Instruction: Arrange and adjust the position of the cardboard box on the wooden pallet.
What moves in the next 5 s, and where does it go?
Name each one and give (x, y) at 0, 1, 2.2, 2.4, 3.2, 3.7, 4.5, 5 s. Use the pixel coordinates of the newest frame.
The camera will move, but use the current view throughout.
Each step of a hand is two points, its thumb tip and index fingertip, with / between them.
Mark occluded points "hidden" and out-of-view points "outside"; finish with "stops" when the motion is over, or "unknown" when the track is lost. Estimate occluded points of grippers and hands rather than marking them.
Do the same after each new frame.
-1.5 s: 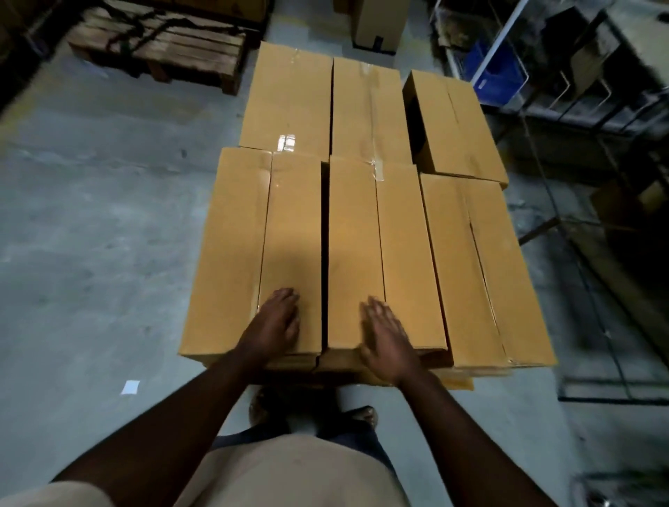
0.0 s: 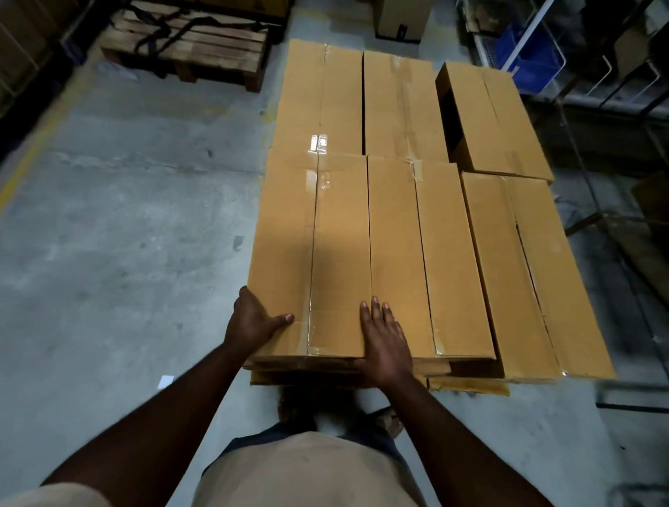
taped brown cardboard box: (313, 251) (321, 205) stops
left hand: (295, 317)/(253, 293) (423, 359)/(429, 318) (498, 368)/(488, 315) (496, 365)/(489, 313) (359, 356)/(354, 333) (146, 325)/(147, 302) (23, 133)/(33, 128) (94, 47)/(104, 46)
right hand: (348, 361)/(368, 300) (495, 379)/(506, 330) (499, 370)/(498, 314) (498, 365)/(499, 311) (371, 354)/(372, 310) (182, 290)/(186, 263) (84, 125)/(90, 115) (136, 64)/(143, 60)

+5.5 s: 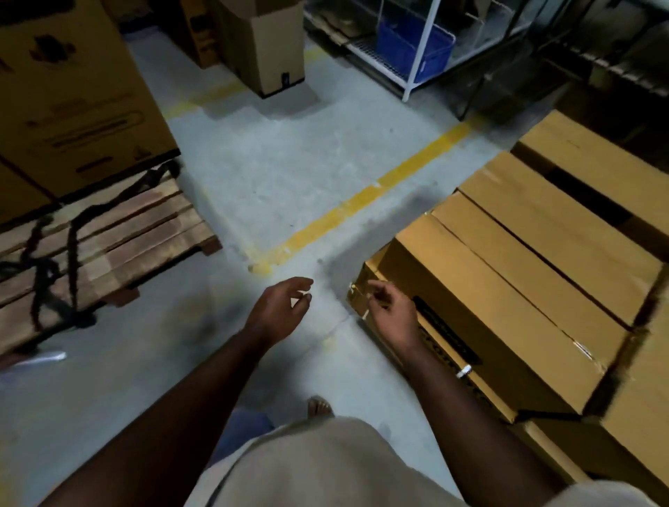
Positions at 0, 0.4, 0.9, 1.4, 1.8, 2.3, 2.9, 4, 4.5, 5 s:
left hand: (306, 297)/(310, 286) (298, 209)/(306, 204) (363, 150)/(371, 149) (451, 98)/(456, 105) (488, 77)/(492, 89) (527, 112)/(551, 115) (555, 116)/(576, 133) (557, 132)/(587, 134) (484, 164)/(509, 179) (458, 185)/(488, 204)
right hand: (369, 297)/(367, 285) (361, 229)/(364, 220) (399, 193)/(408, 187) (460, 119)/(466, 116) (488, 108)/(491, 107) (518, 127)/(520, 146) (537, 138)/(529, 159) (523, 142)/(527, 154) (507, 167)/(515, 178) (452, 209)/(452, 223)

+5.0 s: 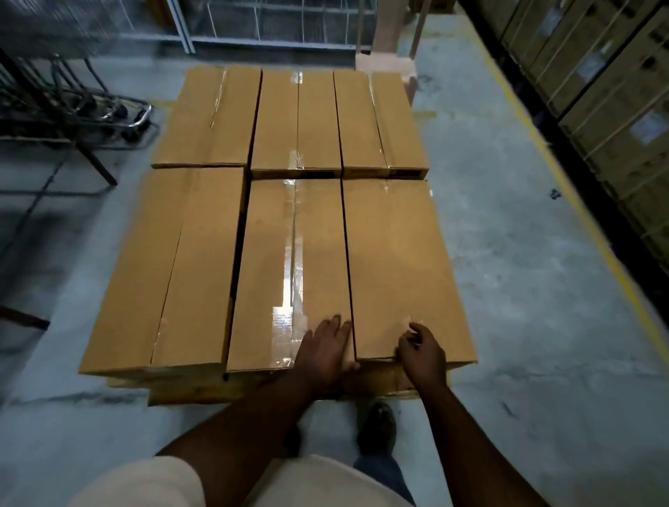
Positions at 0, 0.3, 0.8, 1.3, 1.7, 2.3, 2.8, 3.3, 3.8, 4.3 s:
taped brown cardboard box: (293, 269) (293, 269) (293, 269) (293, 269) (293, 269) (293, 269) (293, 269) (293, 269) (295, 266) (288, 281)
left hand: (355, 364)/(346, 318) (372, 368)/(355, 316) (362, 365)/(348, 320) (360, 344)/(341, 317) (225, 307)/(211, 290) (157, 296)/(111, 298) (163, 297)/(118, 297) (175, 305)/(136, 279) (246, 356)/(224, 297) (248, 338)/(241, 309)
right hand: (403, 339)/(409, 327) (439, 328)/(459, 313) (432, 334)/(455, 309) (388, 333)/(394, 303) (266, 323)/(266, 303) (211, 329)/(223, 323) (218, 330)/(236, 304) (223, 321)/(239, 305) (306, 341)/(362, 328) (336, 325)/(328, 306)

